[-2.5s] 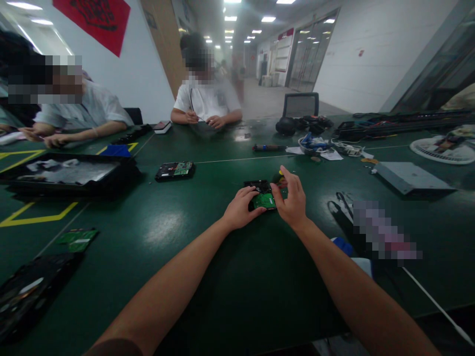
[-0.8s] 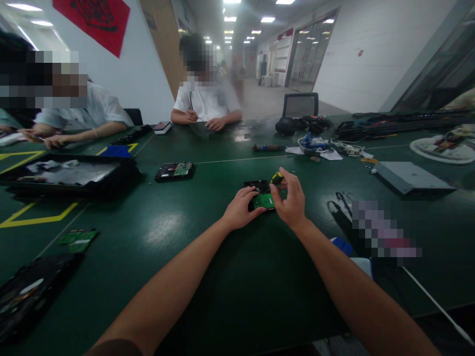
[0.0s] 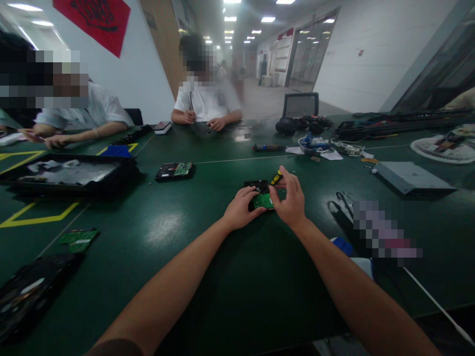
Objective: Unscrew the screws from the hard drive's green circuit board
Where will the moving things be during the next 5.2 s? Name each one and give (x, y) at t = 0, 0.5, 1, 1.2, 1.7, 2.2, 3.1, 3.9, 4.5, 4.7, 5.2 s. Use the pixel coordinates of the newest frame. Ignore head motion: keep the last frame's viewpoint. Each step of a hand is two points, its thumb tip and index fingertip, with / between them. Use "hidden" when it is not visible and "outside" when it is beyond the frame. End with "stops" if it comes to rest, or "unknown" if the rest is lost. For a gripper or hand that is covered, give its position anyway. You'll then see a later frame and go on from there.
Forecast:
yellow and black screwdriver: (275, 179) (275, 178) (277, 179) (277, 179) (275, 179) (277, 178) (275, 179) (271, 182) (266, 181) (264, 180) (263, 175)
right hand: (273, 187)/(281, 166) (273, 187)/(282, 166) (273, 187)/(281, 168) (274, 187)/(283, 166) (273, 188)/(282, 167) (274, 187)/(283, 166) (271, 187)/(280, 168) (267, 182)/(270, 177) (266, 169)/(267, 174) (266, 168)/(264, 171) (262, 162)/(259, 162)

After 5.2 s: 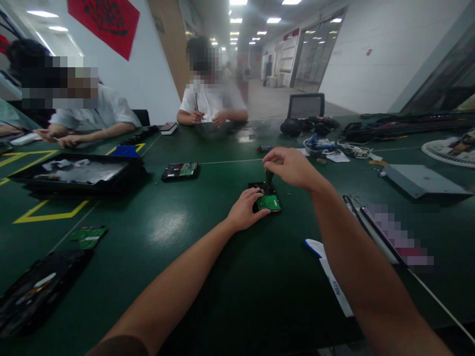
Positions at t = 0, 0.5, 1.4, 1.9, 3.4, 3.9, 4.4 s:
hard drive with green circuit board: (265, 198) (264, 198) (266, 197) hidden (256, 193) stops
right hand: (267, 164)/(264, 164) (270, 167)/(268, 166) (273, 166)/(273, 170) (273, 164)/(275, 168) (264, 156)/(265, 164) stops

